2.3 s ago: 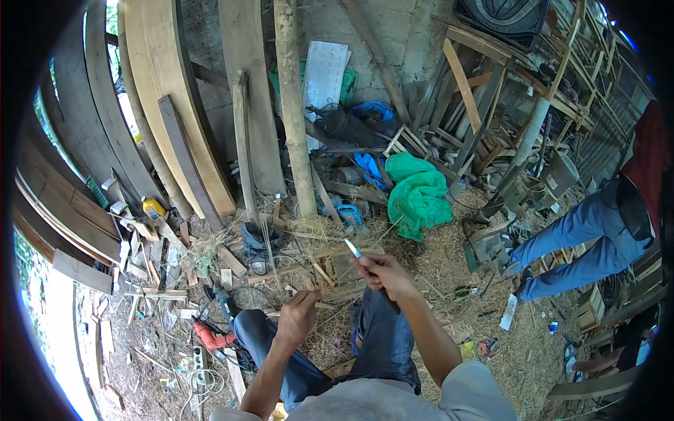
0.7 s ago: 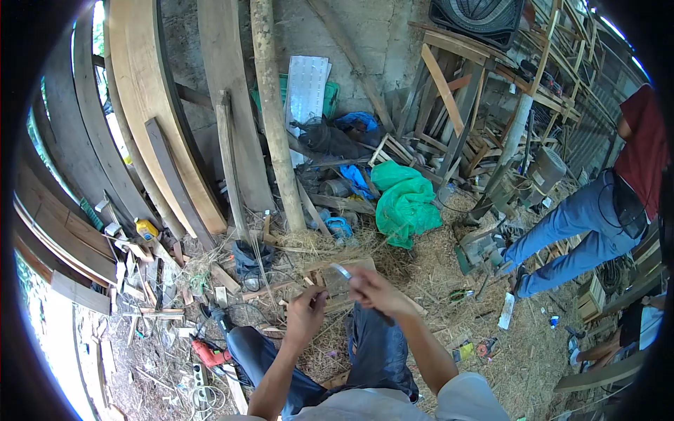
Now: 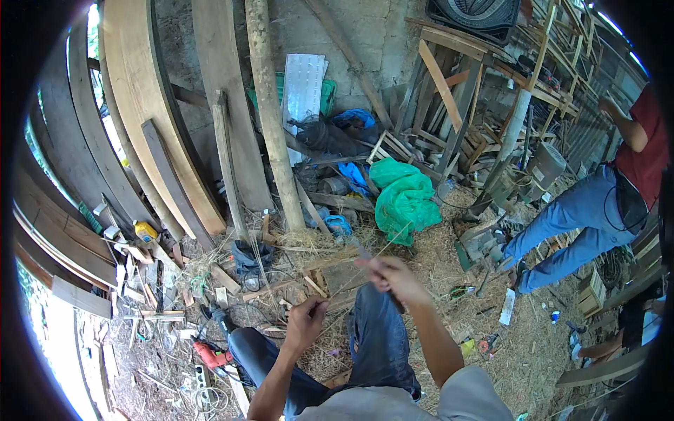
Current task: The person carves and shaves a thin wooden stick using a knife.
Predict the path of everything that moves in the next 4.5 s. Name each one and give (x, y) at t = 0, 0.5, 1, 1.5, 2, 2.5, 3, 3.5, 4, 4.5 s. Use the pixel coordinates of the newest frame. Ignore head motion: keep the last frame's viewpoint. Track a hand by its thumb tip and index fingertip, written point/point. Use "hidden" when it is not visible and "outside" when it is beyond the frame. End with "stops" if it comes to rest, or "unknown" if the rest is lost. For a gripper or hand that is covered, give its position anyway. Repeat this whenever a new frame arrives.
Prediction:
knife with dark handle: (380, 277) (382, 273) (402, 267) (377, 274) (369, 284) (394, 266) (374, 273) (321, 293) (328, 286) (319, 296)
thin wooden stick: (363, 269) (360, 276) (350, 279) (352, 278) (361, 273) (353, 282) (335, 284) (311, 282) (305, 304) (300, 306)
left hand: (325, 305)/(325, 304) (318, 313)/(321, 313) (307, 310)/(309, 310) (320, 307)/(320, 305) (329, 305)/(331, 308) (314, 311)/(317, 314) (296, 314)/(299, 317) (281, 314)/(283, 314) (276, 340)/(277, 338) (271, 340)/(274, 339)
right hand: (373, 261)/(360, 265) (375, 260)/(364, 268) (399, 244)/(386, 243) (369, 259)/(356, 266) (361, 269)/(352, 278) (387, 249)/(375, 256) (365, 255)/(353, 263) (308, 281)/(308, 290) (316, 278)/(314, 284) (302, 288)/(300, 294)

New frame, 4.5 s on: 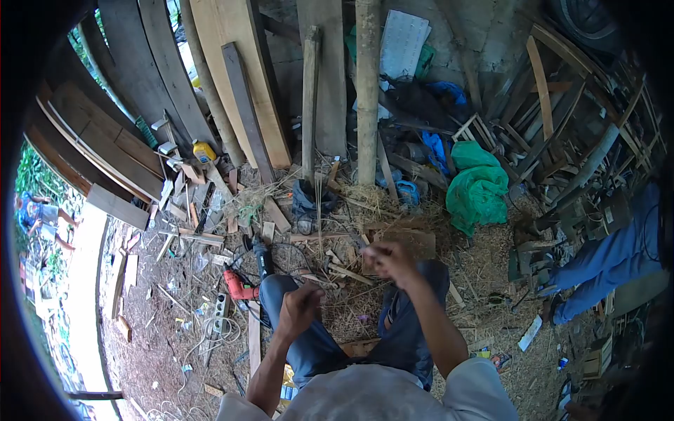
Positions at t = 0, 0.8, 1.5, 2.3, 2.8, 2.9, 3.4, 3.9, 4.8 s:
knife with dark handle: (384, 262) (432, 232) (385, 261) (412, 245) (450, 230) (448, 233) (426, 240) (430, 231) (395, 264)
thin wooden stick: (361, 267) (362, 259) (373, 255) (373, 257) (364, 259) (364, 256) (367, 247) (367, 254) (370, 264)
left hand: (319, 295)/(321, 295) (307, 293)/(310, 294) (335, 281)/(337, 281) (328, 286)/(330, 284) (312, 288)/(312, 287) (308, 286)/(309, 285) (313, 287)/(313, 287) (315, 289)/(316, 290) (351, 283)/(351, 279)
right hand: (369, 249)/(364, 254) (426, 209)/(419, 211) (378, 246)/(369, 246) (407, 227)/(397, 232) (452, 210)/(442, 212) (449, 215)/(439, 217) (432, 214)/(415, 213) (416, 219)/(411, 217) (377, 253)/(377, 254)

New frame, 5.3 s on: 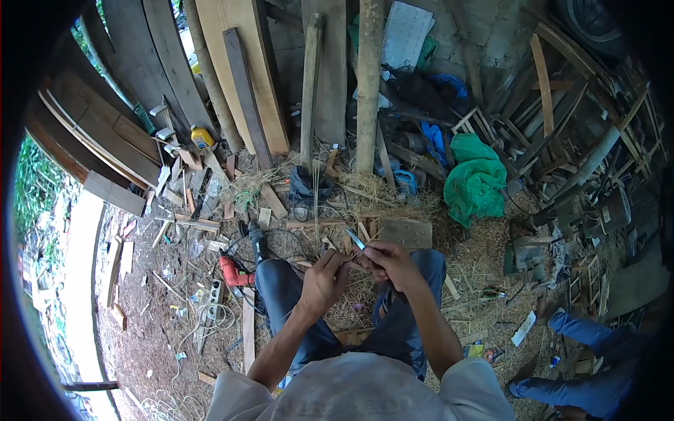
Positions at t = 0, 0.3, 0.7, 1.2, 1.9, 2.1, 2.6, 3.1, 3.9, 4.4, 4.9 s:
knife with dark handle: (373, 260) (377, 256) (376, 255) (381, 258) (380, 259) (399, 244) (378, 258) (380, 261) (391, 260) (383, 257) (430, 234)
left hand: (347, 264)/(347, 259) (346, 269)/(346, 263) (342, 270)/(344, 263) (334, 266)/(332, 264) (350, 274)/(349, 271) (346, 275)/(345, 271) (348, 274)/(346, 273) (349, 273)/(350, 273) (346, 267)/(345, 264) (352, 275)/(351, 270) (339, 280)/(339, 280)
right hand: (368, 251)/(357, 248) (375, 245)/(369, 252) (373, 243)/(369, 251) (378, 245)/(372, 242) (375, 250)/(365, 247) (388, 239)/(381, 242) (374, 248)/(364, 250) (375, 252)/(365, 251) (386, 240)/(374, 240) (377, 248)/(369, 249) (423, 219)/(415, 218)

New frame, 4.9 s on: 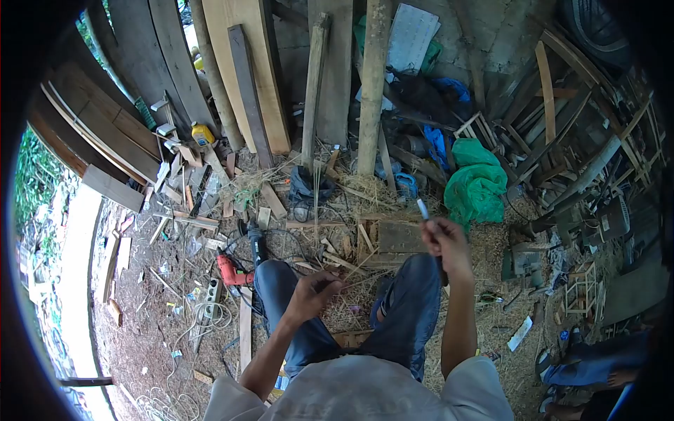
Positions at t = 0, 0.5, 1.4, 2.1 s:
knife with dark handle: (433, 240) (392, 266) (432, 239) (381, 266)
right hand: (427, 224)/(419, 224) (383, 255)/(374, 258) (427, 222)/(418, 220) (375, 258)/(366, 261)

